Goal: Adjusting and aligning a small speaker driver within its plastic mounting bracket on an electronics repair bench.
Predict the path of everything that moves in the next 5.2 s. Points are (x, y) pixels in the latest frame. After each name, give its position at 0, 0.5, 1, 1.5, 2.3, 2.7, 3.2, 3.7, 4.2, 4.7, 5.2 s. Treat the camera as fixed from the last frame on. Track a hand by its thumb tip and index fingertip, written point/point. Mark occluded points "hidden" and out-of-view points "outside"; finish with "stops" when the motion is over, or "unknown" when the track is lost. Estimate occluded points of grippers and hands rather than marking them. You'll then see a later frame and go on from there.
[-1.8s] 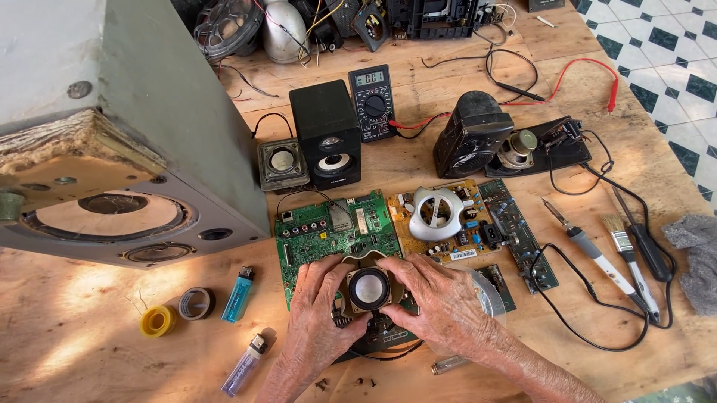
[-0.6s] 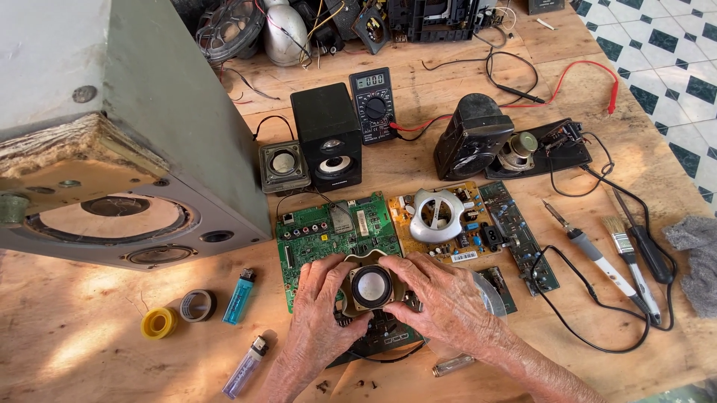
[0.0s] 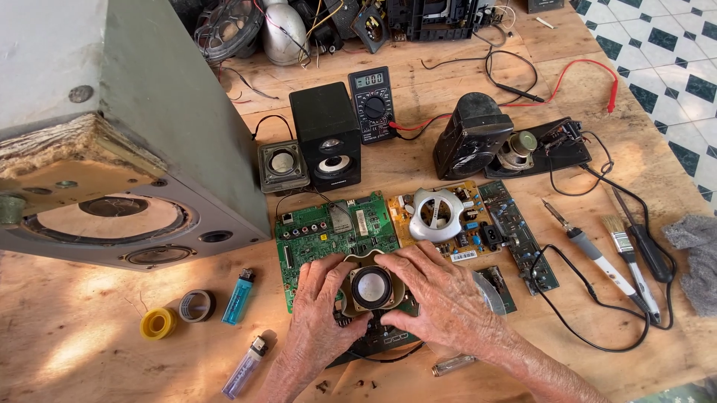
clear plastic mounting bracket: (487, 294) (487, 294) (487, 294) (487, 294) (487, 294) (487, 294) (487, 294) (487, 294) (487, 294) (471, 314) (469, 314)
right hand: (382, 321)/(379, 259) (375, 304)/(364, 265) (371, 306)/(363, 266) (370, 306)/(360, 267) (373, 312)/(363, 268) (371, 319)/(364, 265) (477, 279)/(463, 260) (474, 298)/(470, 281) (490, 300)/(489, 281) (476, 335)/(484, 286) (461, 341)/(451, 285)

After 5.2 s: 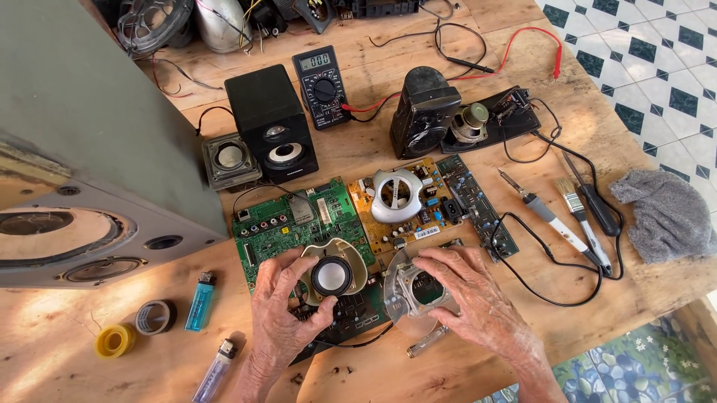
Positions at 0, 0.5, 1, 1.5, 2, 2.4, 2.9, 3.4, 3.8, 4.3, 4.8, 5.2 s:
clear plastic mounting bracket: (423, 290) (361, 300) (283, 302) (284, 298) (281, 300) (281, 297) (285, 300) (276, 300) (270, 302) (281, 298) (278, 292) (297, 283)
left hand: (331, 296)/(315, 260) (333, 295)/(314, 260) (337, 296)/(313, 261) (328, 306)/(304, 256) (310, 316)/(291, 262) (279, 324)/(288, 267) (286, 312)/(291, 278) (279, 310)/(303, 294) (278, 303)/(304, 296) (277, 308)/(305, 300) (269, 301)/(284, 292) (293, 305)/(281, 264)
right hand: (431, 316)/(416, 262) (403, 308)/(412, 257) (332, 309)/(327, 254) (335, 308)/(331, 252) (337, 310)/(324, 256) (336, 309)/(320, 257) (337, 311)/(320, 254) (333, 310)/(320, 254) (331, 305)/(317, 255) (334, 308)/(320, 254) (342, 316)/(320, 243) (353, 311)/(341, 228)

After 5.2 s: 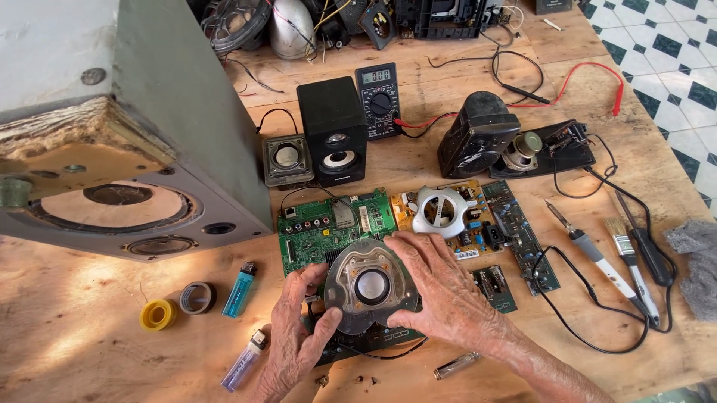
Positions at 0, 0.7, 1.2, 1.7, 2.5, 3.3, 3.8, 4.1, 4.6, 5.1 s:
small speaker driver in silver housing: (372, 285) (372, 284) (370, 286) (371, 285) (364, 280) (368, 277) (375, 296) (371, 307) (370, 312) (364, 312)
clear plastic mounting bracket: (370, 285) (372, 283) (370, 284) (371, 284) (364, 279) (368, 274) (369, 291) (366, 300) (366, 306) (363, 308)
left hand: (336, 308)/(325, 266) (371, 312)/(355, 241) (375, 312)/(354, 241) (367, 320)/(345, 244) (360, 307)/(340, 242) (364, 307)/(335, 237) (374, 321)/(334, 255) (360, 328)/(334, 263) (359, 332)/(336, 271) (342, 324)/(334, 274)
right hand: (387, 323)/(387, 239) (385, 303)/(380, 245) (389, 313)/(381, 248) (424, 279)/(412, 251) (399, 271)/(394, 270) (413, 263)/(399, 260) (390, 294)/(393, 260) (382, 306)/(388, 268) (384, 311)/(386, 270) (383, 314)/(381, 269)

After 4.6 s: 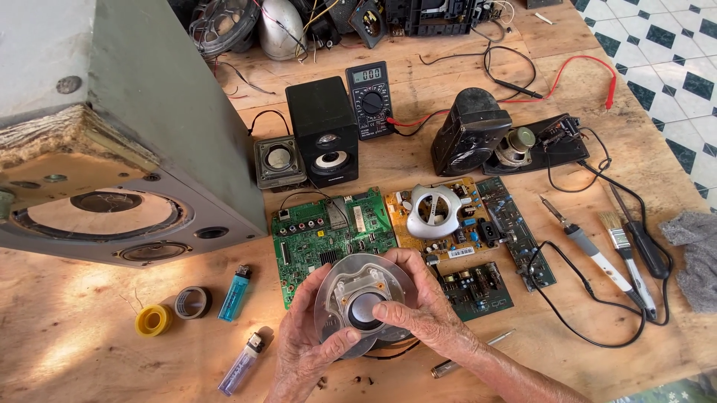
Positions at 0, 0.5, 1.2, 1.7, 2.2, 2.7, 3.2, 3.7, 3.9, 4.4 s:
small speaker driver in silver housing: (365, 309) (360, 310) (358, 308) (357, 308) (364, 310) (370, 318) (366, 318) (369, 318) (370, 325) (375, 330)
clear plastic mounting bracket: (362, 303) (359, 305) (357, 304) (356, 305) (360, 309) (365, 315) (361, 317) (360, 318) (361, 324) (363, 330)
left hand: (355, 330)/(331, 269) (337, 322)/(330, 272) (335, 318)/(329, 273) (332, 320)/(326, 271) (311, 302)/(331, 275) (320, 298)/(341, 270) (321, 292)/(351, 272) (326, 293)/(349, 274) (329, 296)/(356, 275) (332, 306)/(369, 285)
right hand: (379, 308)/(381, 267) (378, 311)/(376, 266) (384, 303)/(373, 267) (392, 281)/(373, 267) (397, 282)/(379, 267) (398, 283)/(382, 268) (394, 285)/(377, 266) (370, 348)/(355, 295) (367, 342)/(361, 301) (371, 360)/(374, 307)

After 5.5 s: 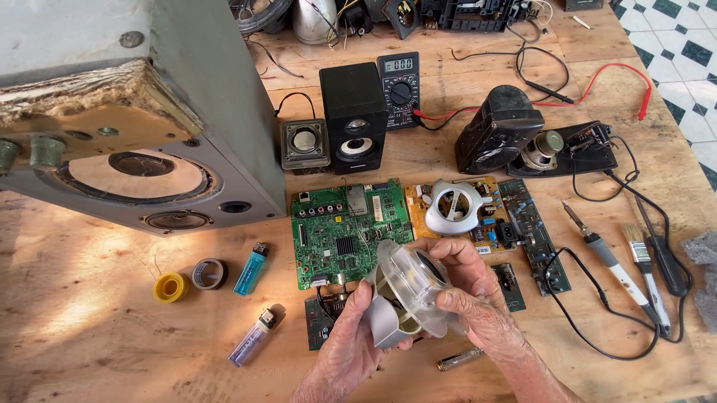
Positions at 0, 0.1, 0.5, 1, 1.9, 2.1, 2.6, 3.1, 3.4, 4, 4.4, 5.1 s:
small speaker driver in silver housing: (398, 308) (398, 307) (397, 308) (397, 305) (401, 293) (401, 291) (404, 289) (403, 291) (405, 291) (406, 300) (403, 306) (404, 305)
clear plastic mounting bracket: (412, 287) (414, 290) (414, 287) (408, 294) (397, 291) (398, 291) (397, 293) (396, 296) (397, 296) (396, 304) (392, 309) (394, 309)
left hand: (364, 284)/(401, 274) (363, 285)/(398, 275) (364, 286)/(399, 276) (366, 287)/(394, 275) (354, 277)/(407, 281) (354, 277)/(404, 276) (348, 279)/(399, 272) (349, 279)/(395, 274) (351, 278)/(395, 273) (348, 281)/(391, 271) (347, 287)/(386, 273) (345, 293)/(381, 271)
right hand: (441, 295)/(434, 257) (439, 300)/(433, 261) (440, 296)/(430, 259) (435, 307)/(432, 269) (418, 300)/(423, 272) (416, 301)/(426, 274) (408, 310)/(426, 278) (405, 320)/(425, 284) (404, 324)/(426, 286) (401, 337)/(424, 299) (397, 343)/(421, 308) (403, 342)/(420, 302)

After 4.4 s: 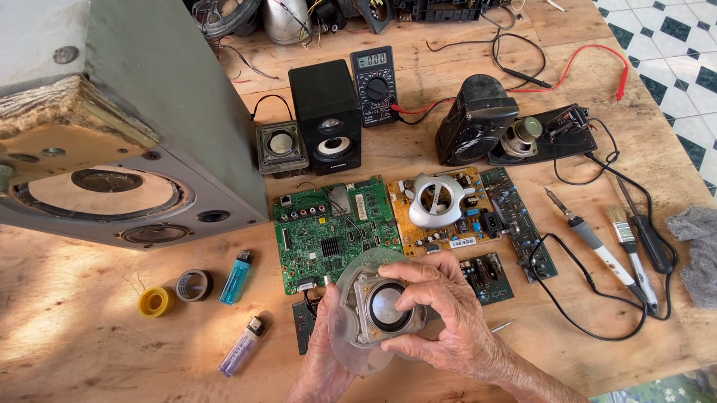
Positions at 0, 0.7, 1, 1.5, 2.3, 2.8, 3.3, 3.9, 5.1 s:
small speaker driver in silver housing: (387, 307) (388, 306) (389, 298) (390, 297) (384, 275) (376, 262) stops
clear plastic mounting bracket: (376, 310) (378, 311) (381, 304) (386, 295) (372, 276) (365, 261) stops
left hand: (330, 291)/(370, 274) (329, 297)/(366, 272) (345, 305)/(379, 295) (362, 300)/(394, 291) (338, 273)/(373, 245) (319, 235)/(353, 204) (321, 235)/(355, 201) (324, 241)/(355, 201) (334, 235)/(359, 206)
right hand: (381, 346)/(403, 308) (387, 344)/(403, 302) (396, 324)/(409, 287) (403, 308)/(413, 279) (374, 309)/(402, 270) (367, 289)/(387, 256) (368, 278)/(381, 258) (372, 281)/(370, 250) (365, 288)/(370, 241)

